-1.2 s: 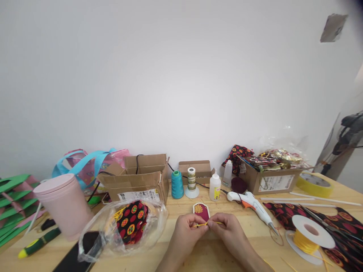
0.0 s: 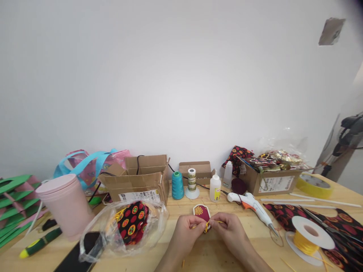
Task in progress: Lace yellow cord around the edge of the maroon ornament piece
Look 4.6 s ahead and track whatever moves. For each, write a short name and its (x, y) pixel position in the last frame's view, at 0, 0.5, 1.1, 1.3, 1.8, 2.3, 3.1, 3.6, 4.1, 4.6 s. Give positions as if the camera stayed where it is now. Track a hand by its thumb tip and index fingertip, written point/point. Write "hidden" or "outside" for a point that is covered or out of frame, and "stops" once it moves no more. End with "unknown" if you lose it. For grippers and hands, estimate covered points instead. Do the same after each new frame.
left hand: (207, 222)/(210, 227) (206, 221)/(210, 227) (205, 223)/(208, 227) (204, 223)/(206, 228) (205, 220)/(208, 229) (206, 221)/(209, 225) (206, 221)/(208, 224) (206, 223)/(205, 224) (209, 225)/(202, 221) (208, 227)/(202, 221)
right hand: (209, 218)/(206, 225) (209, 218)/(209, 226) (213, 220)/(203, 217) (205, 225)/(199, 221) (209, 226)/(204, 226) (210, 224)/(207, 227) (211, 226)/(208, 229) (211, 226)/(208, 227) (207, 223)/(202, 232) (232, 220)/(231, 224)

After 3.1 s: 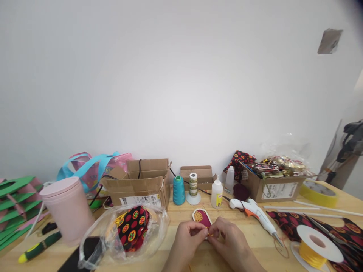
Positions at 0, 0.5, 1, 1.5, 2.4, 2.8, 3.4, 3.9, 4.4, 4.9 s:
length of yellow cord: (209, 235) (208, 233) (207, 230) (213, 229) (211, 234) stops
left hand: (208, 228)/(210, 231) (208, 230)/(207, 231) (211, 232)/(203, 227) (210, 235)/(204, 227) (210, 237)/(212, 238) (210, 235)/(213, 237) (208, 233)/(212, 237) (209, 232)/(213, 241) (207, 231)/(210, 239) (208, 230)/(211, 238)
right hand: (214, 233)/(210, 236) (213, 233)/(210, 234) (209, 230)/(204, 239) (235, 227)/(235, 232) (215, 232)/(213, 235) (224, 229)/(220, 234) (215, 237)/(208, 233) (213, 229)/(209, 237) (214, 229)/(208, 235) (214, 228)/(207, 234)

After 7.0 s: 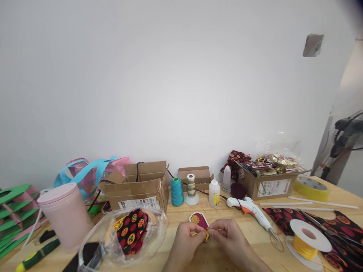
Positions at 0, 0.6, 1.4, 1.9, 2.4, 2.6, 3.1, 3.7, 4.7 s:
left hand: (207, 232)/(209, 237) (207, 234)/(208, 233) (207, 232)/(210, 236) (207, 231)/(210, 238) (210, 234)/(209, 235) (210, 233)/(210, 238) (205, 226)/(204, 231) (207, 234)/(208, 239) (205, 232)/(208, 238)
right hand: (209, 229)/(204, 234) (208, 228)/(205, 233) (208, 227)/(204, 233) (208, 229)/(205, 234) (207, 226)/(205, 233) (207, 228)/(203, 234) (206, 233)/(201, 238) (211, 224)/(215, 238) (206, 234)/(201, 233)

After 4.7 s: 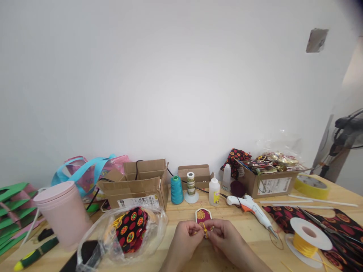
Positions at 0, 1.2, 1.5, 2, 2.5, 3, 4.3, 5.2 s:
left hand: (204, 230)/(207, 236) (206, 228)/(210, 236) (206, 228)/(209, 234) (205, 228)/(209, 230) (206, 232)/(204, 219) (206, 230)/(204, 221) (207, 231)/(209, 233) (205, 224)/(210, 228)
right hand: (205, 232)/(201, 231) (210, 233)/(206, 233) (211, 231)/(208, 234) (211, 231)/(207, 234) (207, 230)/(205, 234) (214, 231)/(215, 232) (214, 224)/(212, 229) (214, 215)/(216, 225)

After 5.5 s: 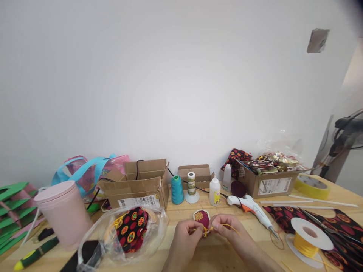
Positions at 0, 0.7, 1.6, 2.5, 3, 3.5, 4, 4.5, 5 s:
maroon ornament piece with white edge: (202, 220) (203, 223) (203, 224) (202, 223) (203, 222) (203, 223) (204, 228) stops
length of yellow cord: (206, 231) (211, 233) (212, 236) (212, 235) (212, 236) (214, 243) stops
left hand: (204, 226)/(209, 232) (215, 236)/(214, 236) (211, 232)/(215, 240) (212, 233)/(217, 240) (214, 234)/(214, 236) (214, 237)/(217, 235) (212, 228)/(214, 230) (211, 226)/(214, 232) (211, 224)/(212, 228)
right hand: (214, 222)/(213, 232) (216, 215)/(216, 220) (216, 216)/(218, 222) (216, 215)/(218, 218) (214, 215)/(217, 221) (216, 214)/(219, 224) (214, 217)/(217, 226) (212, 216)/(215, 226) (212, 216)/(213, 225)

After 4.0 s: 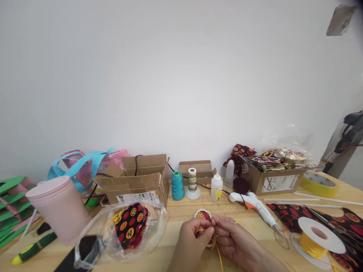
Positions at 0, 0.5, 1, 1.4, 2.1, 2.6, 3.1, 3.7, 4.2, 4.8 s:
left hand: (214, 226)/(216, 228) (213, 225)/(215, 230) (212, 222)/(214, 226) (211, 223)/(213, 228) (212, 223)/(213, 223) (212, 222)/(213, 224) (215, 231)/(217, 233) (212, 224)/(211, 215) (205, 217)/(208, 218) (205, 241)/(217, 235)
right hand: (216, 215)/(219, 224) (214, 215)/(217, 224) (214, 215)/(215, 223) (214, 214)/(215, 224) (215, 215)/(215, 222) (215, 215)/(214, 221) (217, 214)/(217, 220) (214, 217)/(220, 231) (226, 201)/(225, 201) (215, 250)/(214, 244)

